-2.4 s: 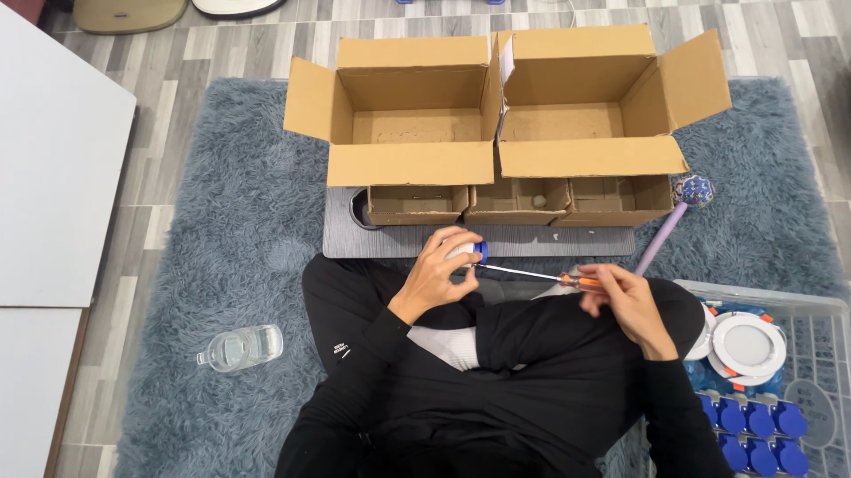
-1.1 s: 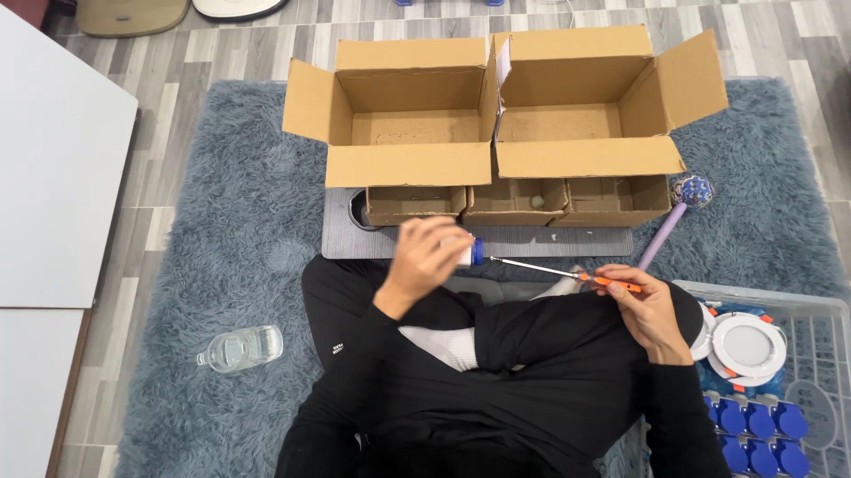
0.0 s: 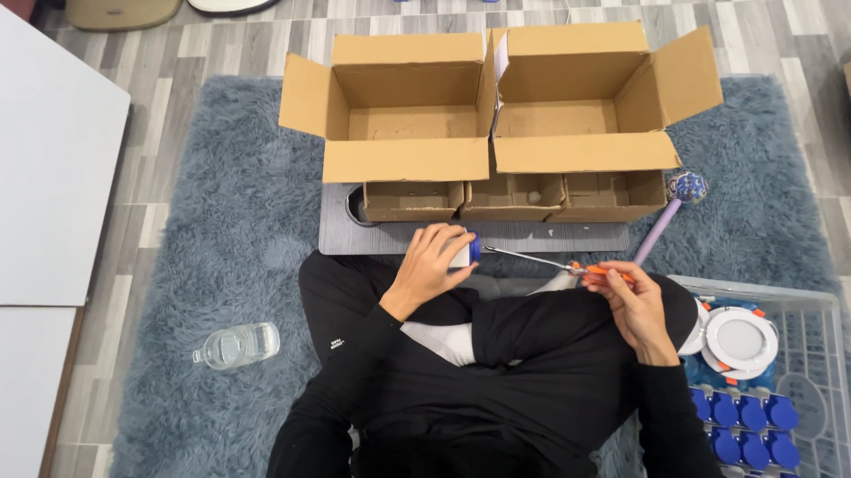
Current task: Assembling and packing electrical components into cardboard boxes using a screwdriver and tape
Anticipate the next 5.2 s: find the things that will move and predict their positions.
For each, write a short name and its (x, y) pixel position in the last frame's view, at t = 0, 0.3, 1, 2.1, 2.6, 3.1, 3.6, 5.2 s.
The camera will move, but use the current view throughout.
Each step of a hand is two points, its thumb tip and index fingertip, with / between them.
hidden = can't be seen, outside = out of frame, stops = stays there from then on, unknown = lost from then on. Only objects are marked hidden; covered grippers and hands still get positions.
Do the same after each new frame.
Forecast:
orange-handled screwdriver: (566, 267) (563, 271) (559, 274) (551, 269) (547, 272) (558, 274) (548, 313) (488, 405)
white socket housing: (459, 252) (456, 250) (457, 249) (456, 247) (455, 247) (457, 249) (458, 232) (458, 232)
left hand: (473, 261)/(475, 232) (473, 261)/(476, 246) (475, 262)/(475, 252) (472, 258)/(477, 250) (470, 261)/(476, 253) (475, 259)/(477, 251) (422, 222)/(430, 218) (492, 320)/(487, 302)
right hand: (612, 272)/(602, 263) (609, 272)/(600, 266) (601, 271)/(592, 268) (582, 268)/(579, 256) (582, 268)/(574, 263) (592, 282)/(589, 273) (580, 323)/(572, 314) unknown

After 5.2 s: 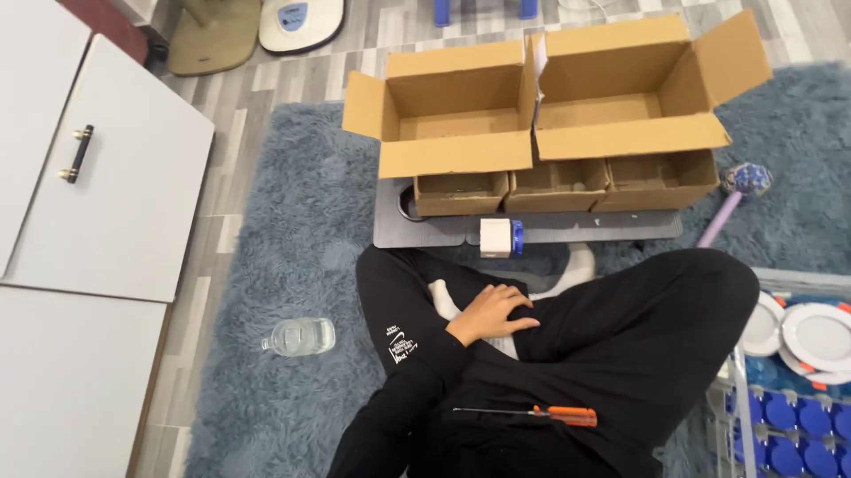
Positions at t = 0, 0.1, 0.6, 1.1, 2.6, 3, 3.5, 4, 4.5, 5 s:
blue and black socket with flip lid: (517, 238) (517, 238) (517, 238) (517, 238) (514, 231) (509, 232) (540, 296) (541, 300) (524, 300) (525, 305)
left hand: (537, 327)/(531, 311) (537, 328)/(531, 310) (532, 323)/(526, 307) (537, 304)/(538, 286) (510, 256)/(523, 231) (514, 246)/(522, 233) (557, 325)/(542, 304) (554, 322)/(532, 303) (539, 328)/(516, 302) (542, 328)/(519, 300)

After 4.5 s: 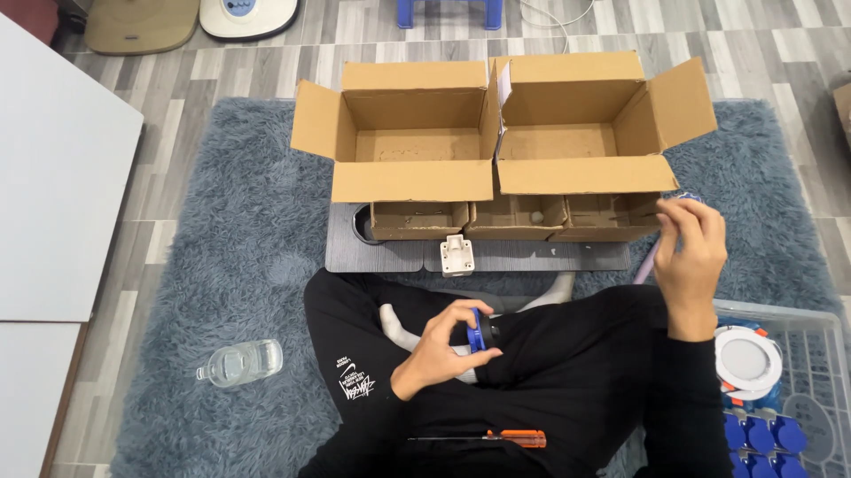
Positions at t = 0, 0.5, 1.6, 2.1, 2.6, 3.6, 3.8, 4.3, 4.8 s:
orange-handled screwdriver: (485, 437) (485, 437) (485, 437) (485, 437) (485, 437) (485, 437) (485, 437) (493, 429) (541, 416)
blue and black socket with flip lid: (480, 331) (483, 333) (489, 344) (491, 344) (492, 345) (468, 340) (460, 341) (437, 357) (400, 366)
left hand: (494, 355)/(472, 330) (497, 354)/(475, 326) (508, 362)/(483, 336) (510, 363)/(485, 337) (511, 363)/(486, 337) (471, 349)/(464, 327) (446, 338)/(459, 320) (422, 359)/(438, 336) (416, 376)/(411, 348)
right hand: (666, 220)/(666, 207) (615, 462)/(618, 460) unknown

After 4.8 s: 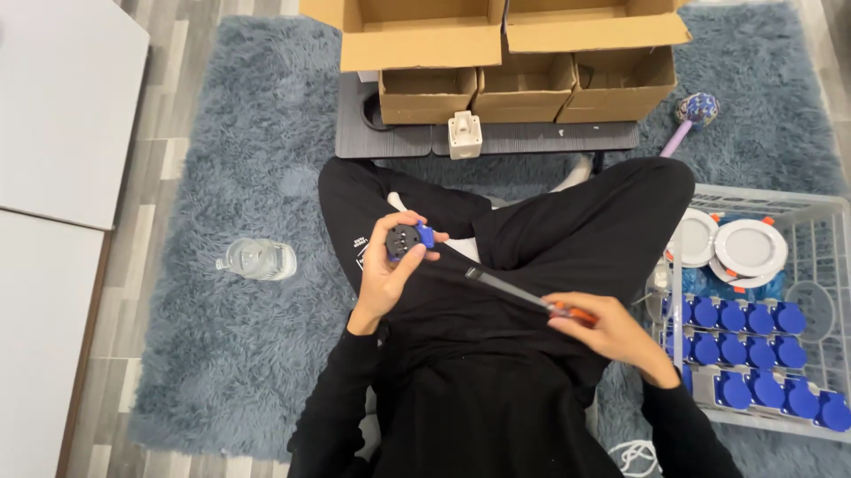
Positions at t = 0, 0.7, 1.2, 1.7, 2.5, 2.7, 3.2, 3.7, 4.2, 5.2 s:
orange-handled screwdriver: (540, 301) (532, 301) (527, 298) (518, 311) (506, 320) (503, 319) (507, 319) (504, 312) (502, 312) (505, 319)
blue and black socket with flip lid: (407, 240) (434, 259) (434, 262) (429, 264) (421, 263) (421, 263) (430, 261) (426, 258) (420, 258) (433, 255)
left hand: (422, 246)/(417, 223) (466, 273)/(444, 238) (459, 254)/(446, 246) (452, 244)/(450, 259) (442, 249)/(439, 252) (441, 248)/(438, 251) (453, 243)/(447, 256) (447, 245)/(442, 249) (439, 243)/(435, 249) (452, 234)/(447, 252)
right hand: (555, 328)/(546, 301) (553, 324)/(554, 303) (548, 317)/(547, 300) (544, 317)/(528, 321) (527, 329)/(509, 328) (525, 330)/(509, 330) (523, 325)/(509, 329) (512, 329)/(508, 307) (510, 331)/(506, 308) (514, 330)/(507, 320)

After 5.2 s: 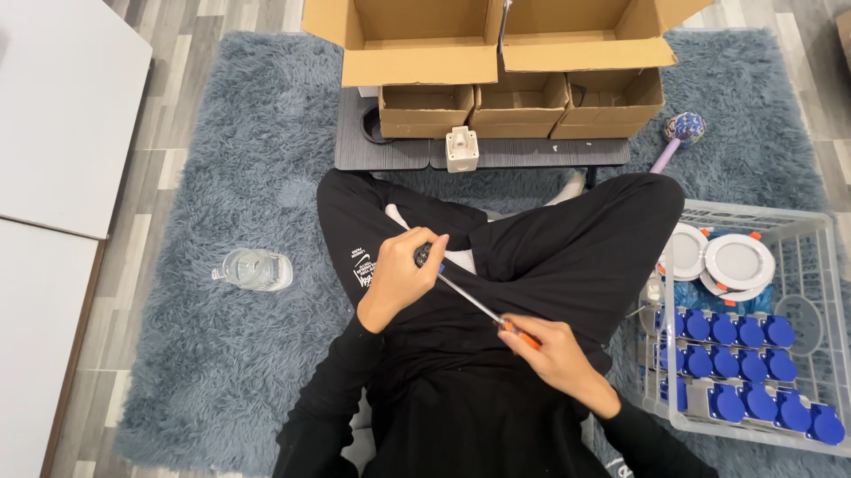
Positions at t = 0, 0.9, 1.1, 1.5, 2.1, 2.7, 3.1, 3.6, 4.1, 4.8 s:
orange-handled screwdriver: (496, 319) (490, 320) (489, 321) (493, 328) (493, 328) (496, 306) (499, 299) (484, 271) stops
blue and black socket with flip lid: (425, 255) (404, 236) (436, 247) (481, 279) (533, 264) (599, 245) (600, 243) (598, 229) (601, 176) (620, 228)
gray lap table with cardboard boxes: (483, 149) (483, 149) (483, 149) (483, 149) (483, 149) (483, 149) (483, 149) (483, 149) (481, 145) (477, 196)
left hand: (444, 235)/(439, 253) (424, 227)/(419, 232) (452, 258)/(447, 237) (479, 299)/(491, 256) (474, 293)/(476, 256) (488, 313)/(485, 303) (490, 315)/(490, 306) (468, 272)/(469, 266) (342, 147)/(342, 149) (324, 201)/(328, 196)
right hand: (504, 332)/(497, 322) (508, 337)/(502, 324) (506, 332)/(507, 322) (502, 277)/(493, 256) (537, 266)/(530, 247) (580, 238)/(595, 239) (591, 230)/(596, 235) (593, 208)/(599, 211) (617, 138)/(612, 144) (628, 189)/(624, 195)

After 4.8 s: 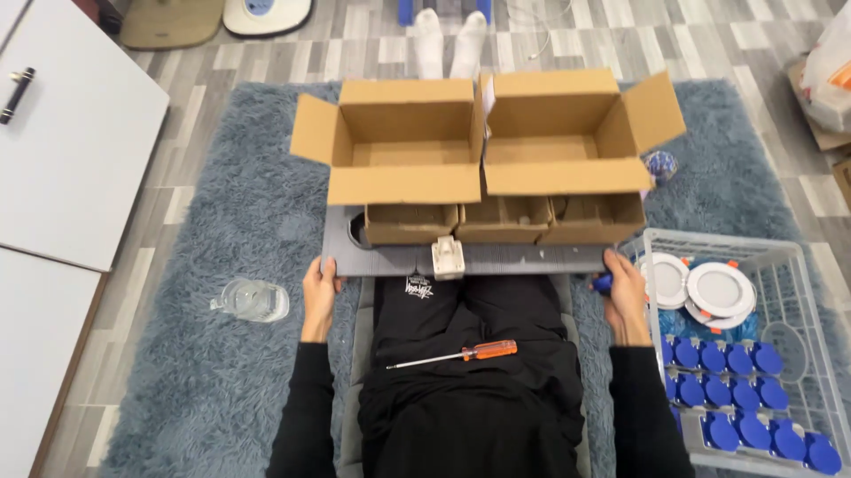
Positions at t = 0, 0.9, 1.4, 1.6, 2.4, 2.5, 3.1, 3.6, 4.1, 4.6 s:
blue and black socket with flip lid: (602, 283) (542, 295) (456, 321) (457, 311) (465, 327) (466, 329) (467, 339) (465, 335) (465, 336) (467, 321)
left hand: (329, 258)/(332, 253) (405, 290)/(408, 285) (437, 299)/(472, 302) (435, 301)/(461, 289) (445, 305)/(476, 305) (445, 304)/(475, 308) (453, 306)/(480, 327) (445, 306)/(470, 326) (447, 305)/(470, 324) (476, 337)/(476, 305)
right hand: (607, 248)/(604, 252) (530, 304)/(538, 289) (464, 347)/(458, 313) (459, 343)/(469, 304) (456, 346)/(462, 319) (458, 350)/(465, 319) (497, 332)/(484, 322) (460, 359)/(469, 312) (462, 363)/(469, 317) (469, 344)/(485, 310)

